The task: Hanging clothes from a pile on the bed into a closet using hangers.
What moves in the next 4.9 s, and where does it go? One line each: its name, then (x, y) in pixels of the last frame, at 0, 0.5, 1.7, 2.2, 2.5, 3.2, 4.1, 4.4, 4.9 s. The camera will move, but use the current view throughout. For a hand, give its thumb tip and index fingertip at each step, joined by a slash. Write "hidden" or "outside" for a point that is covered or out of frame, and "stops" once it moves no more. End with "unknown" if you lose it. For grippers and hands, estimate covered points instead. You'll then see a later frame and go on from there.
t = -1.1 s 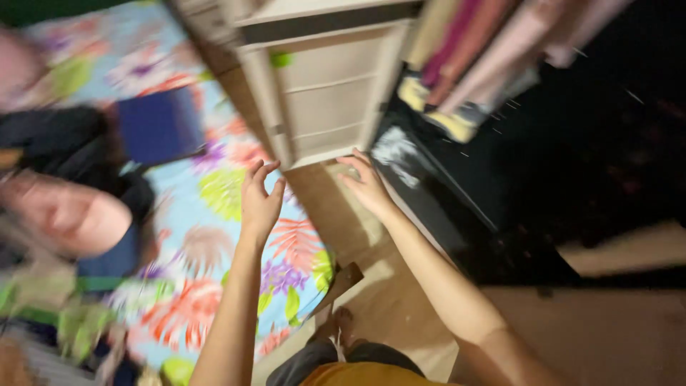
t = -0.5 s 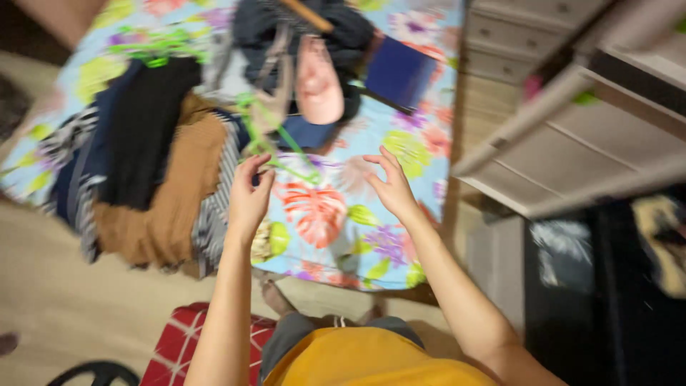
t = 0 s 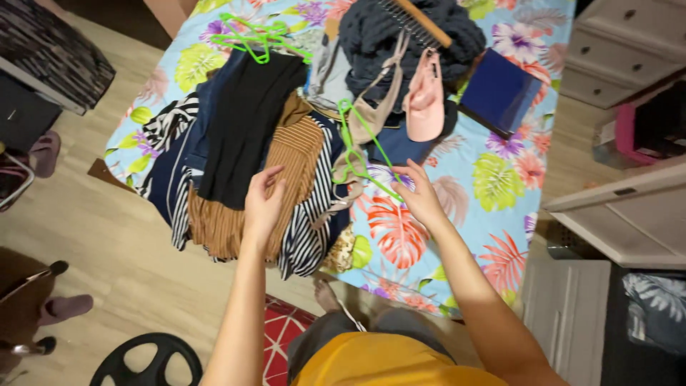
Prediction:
green plastic hanger: (253, 39) (253, 39) (253, 39) (229, 43) (220, 95) (262, 90) (365, 129) (386, 154) (432, 175)
green plastic hanger: (366, 152) (366, 152) (366, 152) (366, 152) (366, 152) (355, 153) (391, 133) (401, 144) (437, 173)
left hand: (284, 183)/(280, 169) (248, 151)/(242, 137) (199, 88)/(202, 79) (211, 89)/(209, 81) (263, 107)/(253, 87) (310, 111)/(302, 123) (377, 109)/(377, 123) (397, 107)/(391, 118) (392, 142)/(393, 138)
right hand: (393, 186)/(394, 170) (346, 141)/(344, 128) (247, 90)/(254, 73) (237, 109)/(245, 110) (270, 159)/(278, 163) (341, 192)/(357, 183) (382, 159)/(376, 158) (378, 160)/(376, 156) (414, 181)/(424, 186)

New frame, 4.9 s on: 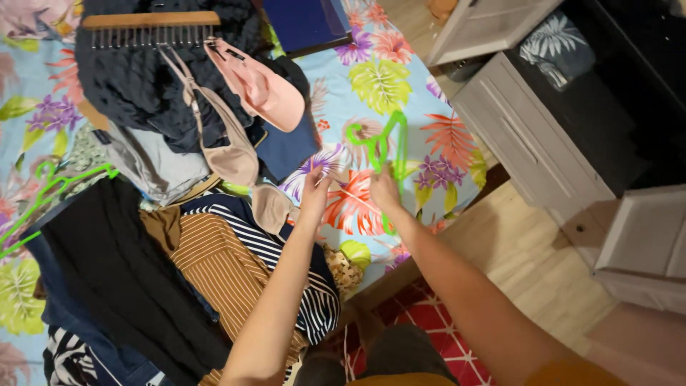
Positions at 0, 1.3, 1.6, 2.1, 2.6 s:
green plastic hanger: (386, 161) (383, 216) stops
green plastic hanger: (389, 157) (374, 212) stops
green open-bar plastic hanger: (51, 197) (51, 197) (51, 197) (106, 217) (119, 256)
black trousers: (126, 284) (126, 284) (126, 284) (170, 326) (153, 374)
left hand: (329, 176)/(322, 166) (130, 346)/(126, 334) (125, 354)/(121, 344) (141, 349)/(136, 339) (154, 350)/(124, 355)
right hand: (370, 174)/(379, 167) (175, 304)/(172, 294) (180, 274)/(174, 258) (196, 256)/(206, 225) (190, 244)/(202, 221)

